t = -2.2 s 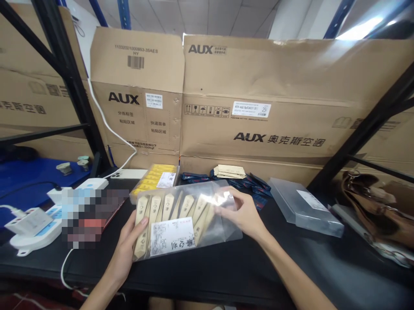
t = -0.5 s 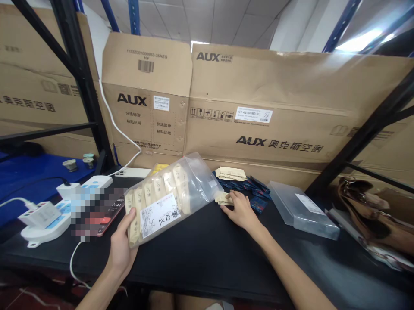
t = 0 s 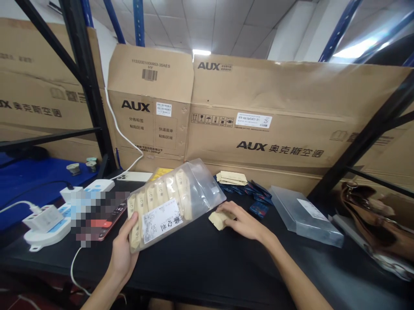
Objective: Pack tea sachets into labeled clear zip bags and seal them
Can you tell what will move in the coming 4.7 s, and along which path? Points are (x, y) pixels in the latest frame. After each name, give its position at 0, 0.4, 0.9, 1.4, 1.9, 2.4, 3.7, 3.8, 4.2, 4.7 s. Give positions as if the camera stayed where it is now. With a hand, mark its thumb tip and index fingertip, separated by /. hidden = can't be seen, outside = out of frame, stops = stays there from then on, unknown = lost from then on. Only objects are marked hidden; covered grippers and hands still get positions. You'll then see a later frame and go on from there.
labeled clear zip bag of beige sachets: (172, 205) (173, 206) (177, 210) (185, 220) (193, 228) (193, 225) (172, 201) (173, 202) (174, 204) (175, 206)
stack of beige tea sachets: (185, 194) (185, 195) (188, 200) (196, 212) (205, 222) (205, 218) (181, 187) (182, 188) (183, 191) (184, 193)
stack of beige tea sachets: (219, 220) (225, 212) (256, 191) (234, 212) (216, 225) (214, 223) (190, 191) (191, 192) (193, 195) (193, 197)
stack of beige tea sachets: (232, 177) (232, 177) (232, 177) (232, 177) (232, 177) (232, 177) (227, 171) (230, 172) (218, 219) (217, 214)
thin bunch of beige tea sachets: (232, 182) (232, 182) (232, 182) (232, 182) (232, 182) (232, 182) (227, 174) (230, 175) (216, 222) (223, 223)
left hand: (138, 211)/(142, 204) (138, 212)/(142, 204) (141, 213)/(145, 207) (146, 214)/(147, 207) (154, 217)/(155, 207) (155, 217)/(156, 205) (140, 209)/(144, 201) stops
right hand: (226, 221)/(215, 214) (222, 219)/(220, 208) (242, 195)/(251, 180) (232, 221)/(227, 202) (211, 229)/(209, 229) (212, 222)/(219, 185) (239, 176)/(234, 175) (240, 179)/(234, 176) (220, 228)/(217, 220) (215, 219)/(208, 210)

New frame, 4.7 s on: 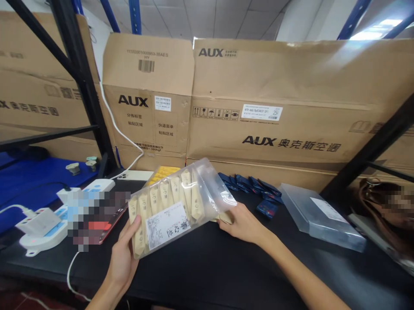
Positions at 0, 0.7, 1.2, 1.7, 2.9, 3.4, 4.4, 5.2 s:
labeled clear zip bag of beige sachets: (179, 208) (181, 210) (195, 226) (195, 228) (181, 212) (186, 220) (189, 220) (218, 218)
stack of beige tea sachets: (187, 194) (192, 198) (211, 220) (211, 221) (193, 200) (200, 207) (201, 209) (235, 209)
stack of beige tea sachets: (197, 197) (200, 201) (217, 229) (217, 226) (202, 198) (208, 209) (210, 212) (245, 202)
stack of beige tea sachets: (224, 217) (248, 187) (229, 222) (221, 217) (207, 198) (213, 202) (214, 204) (251, 199)
thin bunch of beige tea sachets: (230, 226) (246, 230) (246, 230) (246, 230) hidden (243, 201) (246, 204) (246, 182)
left hand: (142, 214)/(145, 206) (145, 213)/(147, 205) (154, 219)/(154, 206) (156, 221)/(156, 205) (146, 216)/(145, 205) (151, 215)/(150, 205) (150, 215)/(150, 205) (181, 241)/(185, 232)
right hand: (222, 221)/(214, 211) (253, 196)/(253, 177) (228, 217)/(222, 205) (214, 210)/(214, 199) unknown

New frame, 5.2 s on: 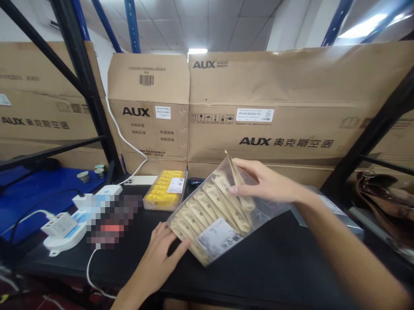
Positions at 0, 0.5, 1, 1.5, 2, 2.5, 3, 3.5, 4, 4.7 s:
labeled clear zip bag of beige sachets: (217, 214) (205, 234) (219, 227) (228, 226) (231, 230) (223, 221) (224, 203) (230, 201) stops
thin bunch of beige tea sachets: (238, 179) (193, 207) (209, 195) (225, 202) (228, 205) (222, 200) (225, 180) (232, 182) stops
left hand: (184, 238)/(188, 230) (177, 232)/(171, 196) (189, 210)/(186, 184) (195, 209)/(200, 185) (194, 224)/(213, 213) (203, 212)/(207, 216) (211, 181)/(210, 183) (220, 173)/(214, 168) (217, 177)/(212, 166) (217, 175)/(212, 165)
right hand: (225, 195)/(218, 179) (200, 240)/(179, 214) (220, 222)/(203, 193) (222, 218)/(206, 202) (218, 195)/(215, 191) (271, 212)/(285, 184) (243, 182)/(243, 184) (249, 179)/(251, 185) (247, 179)/(252, 180) (246, 178)/(253, 175)

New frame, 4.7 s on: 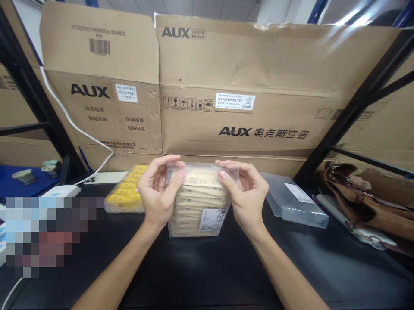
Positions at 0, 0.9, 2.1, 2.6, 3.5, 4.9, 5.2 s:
left hand: (185, 170)/(178, 157) (188, 173)/(187, 156) (191, 180)/(182, 152) (178, 175)/(179, 151) (189, 174)/(181, 151) (215, 173)/(215, 177) (214, 174)/(220, 178)
right hand: (219, 172)/(227, 168) (218, 170)/(219, 165) (218, 169)/(218, 165) (218, 169)/(218, 165) (218, 170)/(219, 165) (217, 181)/(222, 178) (218, 181)/(223, 179)

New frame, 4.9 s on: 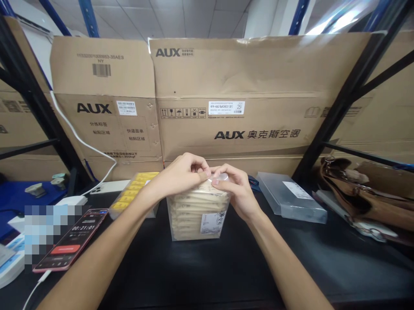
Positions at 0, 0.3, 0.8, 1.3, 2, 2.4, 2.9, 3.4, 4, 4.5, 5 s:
labeled clear zip bag of beige sachets: (199, 207) (199, 207) (198, 207) (194, 211) (196, 212) (196, 212) (197, 213) stops
left hand: (210, 176)/(210, 179) (208, 177)/(214, 180) (201, 172)/(204, 172) (178, 174)/(182, 177) (180, 174)/(181, 181) (182, 174)/(181, 182) (183, 172)/(185, 183) (184, 176)/(186, 185) (187, 186)/(184, 191) (186, 178)/(187, 186) (189, 179)/(189, 188)
right hand: (212, 183)/(216, 180) (212, 182)/(217, 181) (211, 173)/(211, 174) (178, 178)/(174, 179) (183, 183)/(182, 181) (180, 182)/(179, 172) (181, 180)/(182, 173) (184, 181)/(184, 171) (184, 185)/(185, 176) (188, 186)/(185, 172) (193, 184)/(189, 178)

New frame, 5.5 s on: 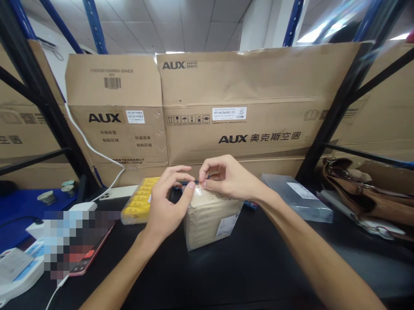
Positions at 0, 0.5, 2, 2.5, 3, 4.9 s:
labeled clear zip bag of beige sachets: (212, 217) (212, 217) hidden hidden (314, 226) (314, 226)
empty labeled clear zip bag: (297, 198) (297, 198) (298, 201) (216, 208) (138, 236) (158, 210)
dark blue tea sachet: hidden hidden (252, 202) (252, 202) (252, 202) (225, 174)
left hand: (194, 182)/(197, 184) (199, 187)/(199, 190) (304, 220)/(307, 207) (204, 243)/(214, 228) (159, 251)/(142, 250) (132, 212)/(118, 206)
right hand: (203, 187)/(203, 185) (201, 182)/(199, 176) unknown

